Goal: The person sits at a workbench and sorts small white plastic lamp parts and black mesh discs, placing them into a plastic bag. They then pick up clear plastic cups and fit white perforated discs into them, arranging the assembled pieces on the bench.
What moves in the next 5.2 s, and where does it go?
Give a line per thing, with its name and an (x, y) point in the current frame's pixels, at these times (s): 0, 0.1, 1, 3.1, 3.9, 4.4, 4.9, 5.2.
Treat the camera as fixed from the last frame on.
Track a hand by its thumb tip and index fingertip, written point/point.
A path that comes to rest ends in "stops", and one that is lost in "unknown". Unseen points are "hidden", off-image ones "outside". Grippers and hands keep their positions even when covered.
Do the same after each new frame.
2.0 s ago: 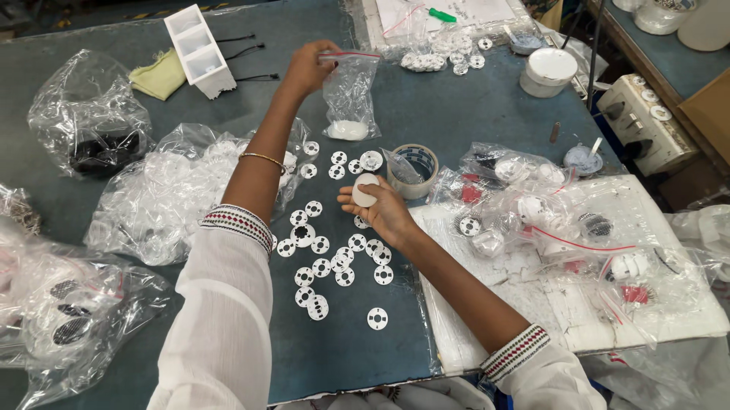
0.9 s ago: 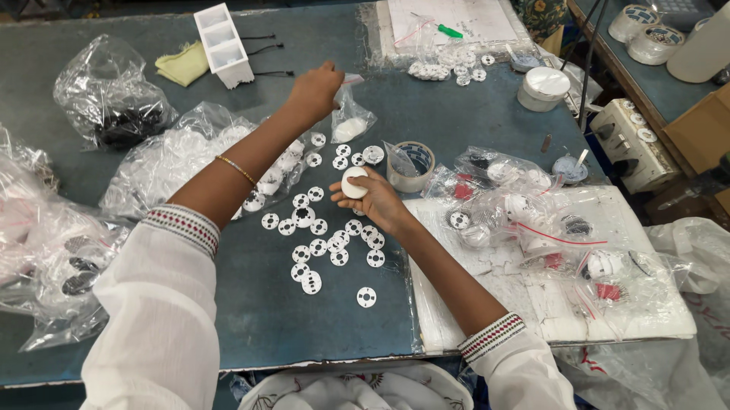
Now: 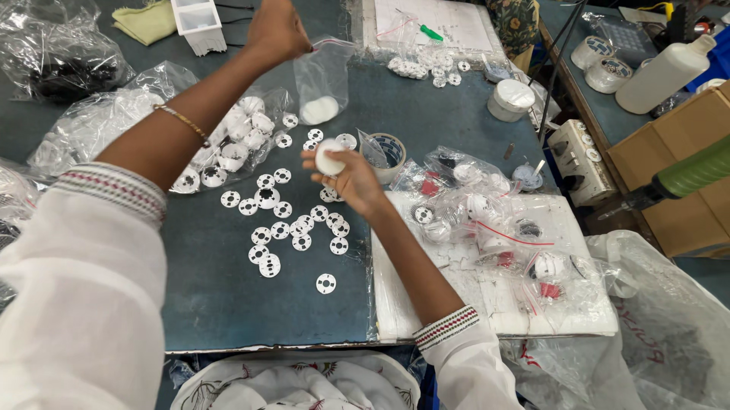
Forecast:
small zip bag with white discs: (321, 83) (317, 95) (350, 115) (358, 118) stops
stack of plain white round discs: (331, 157) (345, 142) (350, 122) hidden hidden hidden hidden hidden
clear bag of white plastic lamp parts: (234, 139) (234, 139) (234, 139) (234, 139) (234, 139) (238, 126) (230, 132) (221, 123)
white plastic lamp housing: (332, 192) (332, 192) (332, 192) (332, 192) (313, 178) hidden hidden hidden
white plastic lamp housing with dark center: (266, 197) (266, 197) (266, 197) (266, 197) (266, 197) (273, 189) (261, 113) (238, 106)
left hand: (316, 43)/(303, 38) (323, 69)/(311, 67) (331, 122)/(332, 118) unknown
right hand: (331, 150)/(316, 148) (348, 138)/(333, 132) (341, 109)/(336, 115) (442, 246)/(439, 230) (298, 179)/(296, 171) (265, 203)/(275, 179) (262, 112)/(251, 107) (206, 94)/(205, 103)

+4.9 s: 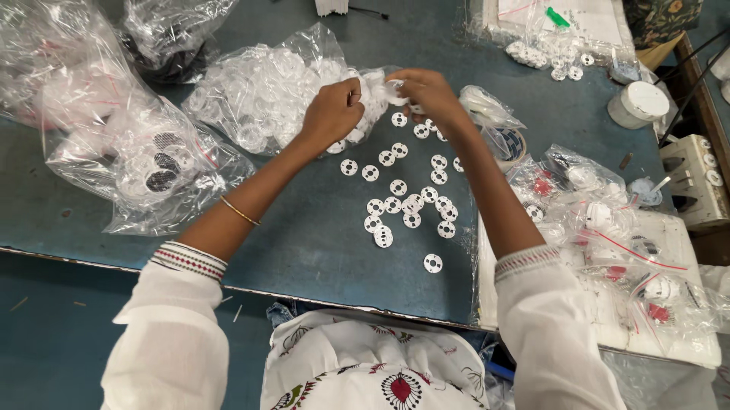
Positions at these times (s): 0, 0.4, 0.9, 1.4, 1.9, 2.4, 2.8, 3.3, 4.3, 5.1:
clear bag of white plastic lamp parts: (359, 105) (356, 96) (327, 95) (335, 92) (326, 84) (346, 98) (384, 65) outside (258, 24) (258, 24)
clear bag of transparent plastic cups: (257, 93) (257, 93) (257, 93) (257, 93) (257, 93) (257, 93) (247, 95) (261, 95) (240, 81) (251, 106)
white plastic lamp housing with dark center: (397, 91) (379, 81) hidden hidden hidden hidden hidden hidden hidden hidden
left hand: (356, 103)/(349, 103) (362, 94)/(349, 104) (311, 45)/(299, 64) (301, 45)/(290, 65) (265, 6)/(259, 35) (302, 6)/(302, 29) (323, 117)/(301, 64) (255, 79)/(258, 85) (173, 69)/(168, 56) (384, 177)/(396, 155)
right hand: (398, 90)/(386, 82) (352, 65)/(346, 74) (331, 74)/(326, 67) (366, 57)/(387, 44) outside (341, 71)/(348, 4) outside outside (271, 7)/outside (376, 119)/(386, 92)

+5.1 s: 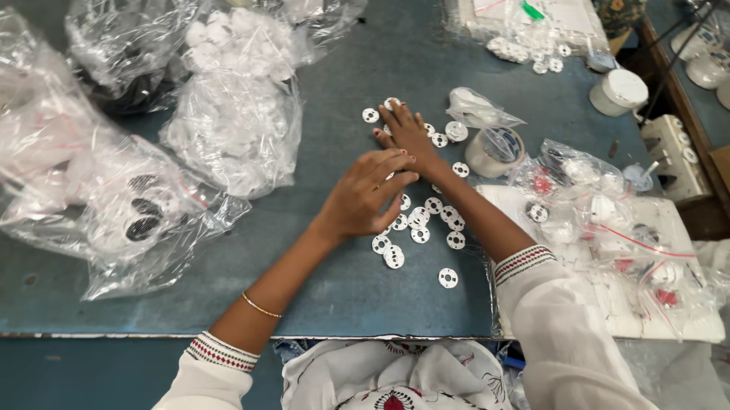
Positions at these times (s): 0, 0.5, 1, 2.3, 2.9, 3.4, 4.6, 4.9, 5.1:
clear cup with white perforated insert: (456, 131) (444, 131) (385, 169) (383, 167) (386, 174) (386, 169) (393, 173) (391, 189) (395, 182)
left hand: (394, 195)/(407, 172) (362, 168)/(342, 135) (384, 173)/(385, 155) (376, 175)/(380, 159) (381, 182)/(388, 167) (377, 177)/(383, 159) (380, 188)/(385, 161) (371, 186)/(377, 170) (378, 191)/(381, 171)
right hand: (370, 131)/(377, 100) (443, 144)/(439, 115) (390, 188)/(388, 156) (388, 189)/(384, 154) (389, 192)/(385, 159) (389, 188)/(391, 157) (394, 185)/(396, 162) (391, 189)/(389, 178) (402, 176)/(395, 171)

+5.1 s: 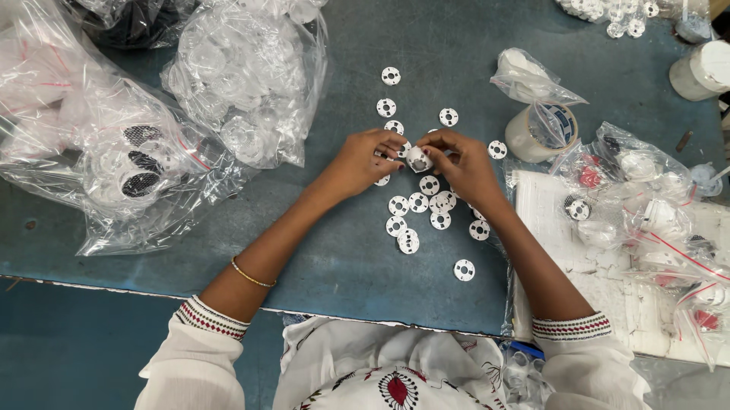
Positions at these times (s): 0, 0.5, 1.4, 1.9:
clear cup with white perforated insert: (419, 158) (409, 153) (390, 186) (419, 161)
left hand: (398, 164)/(404, 142) (408, 160)/(409, 140) (398, 142)/(399, 128) (413, 157)/(423, 146)
right hand: (427, 150)/(420, 144) (408, 174)/(405, 140) (407, 178)/(407, 158) (416, 172)/(419, 146)

